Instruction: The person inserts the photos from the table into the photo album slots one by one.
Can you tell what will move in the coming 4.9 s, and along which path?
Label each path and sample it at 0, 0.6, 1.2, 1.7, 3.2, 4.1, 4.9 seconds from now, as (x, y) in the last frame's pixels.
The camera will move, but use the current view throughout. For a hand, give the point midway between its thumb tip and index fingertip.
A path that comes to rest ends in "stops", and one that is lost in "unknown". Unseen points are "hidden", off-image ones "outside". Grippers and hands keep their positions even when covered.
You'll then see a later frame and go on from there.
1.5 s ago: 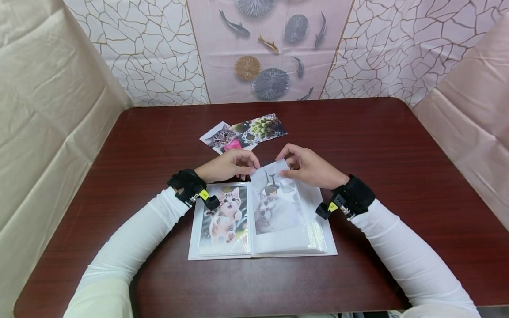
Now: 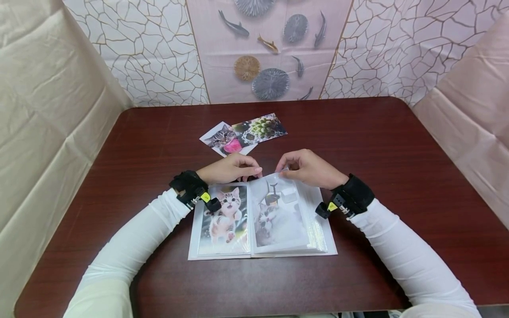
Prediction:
left hand: (265, 173) (267, 176) (268, 176) (270, 176) (244, 164) (230, 180) (229, 191)
right hand: (285, 174) (283, 173) (282, 164) (281, 161) (279, 168) (278, 171) (270, 166)

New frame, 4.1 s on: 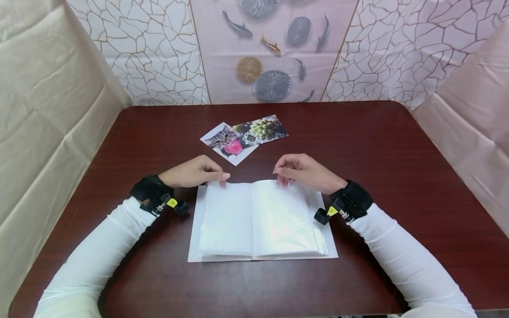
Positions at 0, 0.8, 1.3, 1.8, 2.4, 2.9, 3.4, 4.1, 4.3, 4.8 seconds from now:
left hand: (232, 181) (230, 193) (231, 193) (232, 191) stops
right hand: (280, 173) (272, 168) (262, 149) (259, 129) (262, 131) (267, 131) (272, 133) (275, 119) (276, 115) (273, 115)

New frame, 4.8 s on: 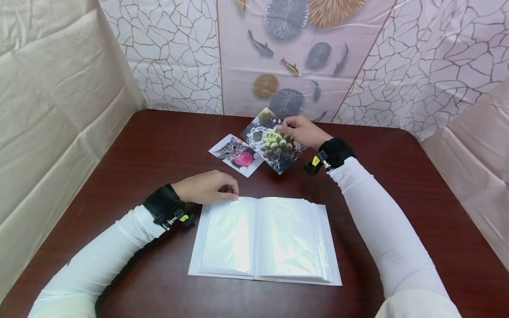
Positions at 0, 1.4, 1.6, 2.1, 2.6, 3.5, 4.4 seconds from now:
green succulent photo: (272, 141) (258, 157) (258, 158) (259, 159) (260, 159) (259, 159) (255, 157)
left hand: (242, 199) (240, 196) (241, 197) (248, 198) (248, 194) (242, 198) (227, 195)
right hand: (287, 131) (276, 151) (276, 152) (277, 154) (277, 153) (275, 153) (272, 156)

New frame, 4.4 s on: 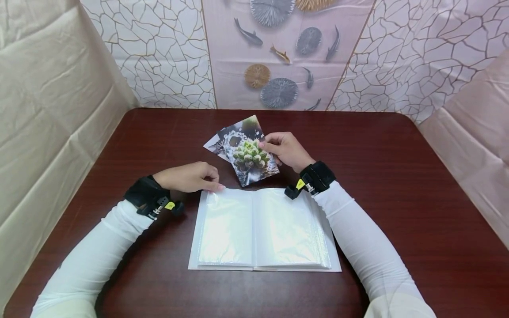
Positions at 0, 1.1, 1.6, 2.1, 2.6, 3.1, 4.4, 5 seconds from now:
green succulent photo: (248, 150) (237, 152) (235, 157) (237, 151) (234, 153) (232, 156) (229, 163) (231, 164)
right hand: (265, 148) (255, 148) (253, 153) (256, 148) (253, 150) (253, 153) (250, 158) (250, 152)

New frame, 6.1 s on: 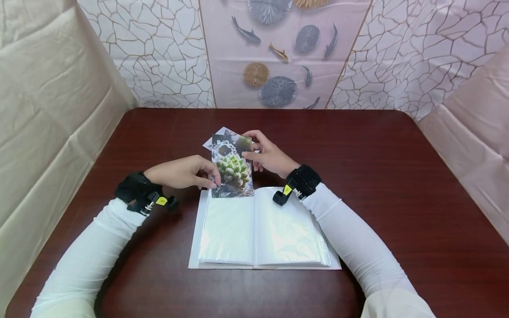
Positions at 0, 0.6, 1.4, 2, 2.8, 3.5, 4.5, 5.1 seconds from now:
green succulent photo: (232, 165) (233, 166) (233, 172) (233, 173) (234, 178) (234, 180) (233, 185) (233, 189)
left hand: (223, 186) (223, 186) (224, 187) (224, 188) (229, 181) (229, 166) (229, 169) (228, 172)
right hand: (248, 145) (247, 145) (248, 149) (248, 152) (249, 154) (248, 155) (248, 160) (247, 163)

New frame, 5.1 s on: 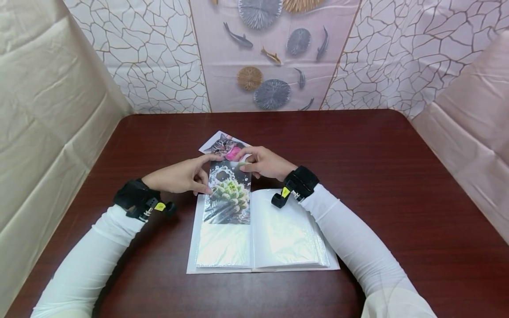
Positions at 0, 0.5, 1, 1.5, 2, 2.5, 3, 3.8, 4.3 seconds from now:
green succulent photo: (229, 192) (229, 194) (228, 199) (228, 203) (228, 206) (227, 209) (227, 213) (226, 217) (226, 220)
left hand: (224, 175) (224, 178) (224, 179) (224, 182) (224, 183) (223, 185) (223, 187) stops
right hand: (242, 166) (243, 168) (243, 171) (243, 174) (243, 176) (242, 177) (243, 179) (245, 180) (246, 182)

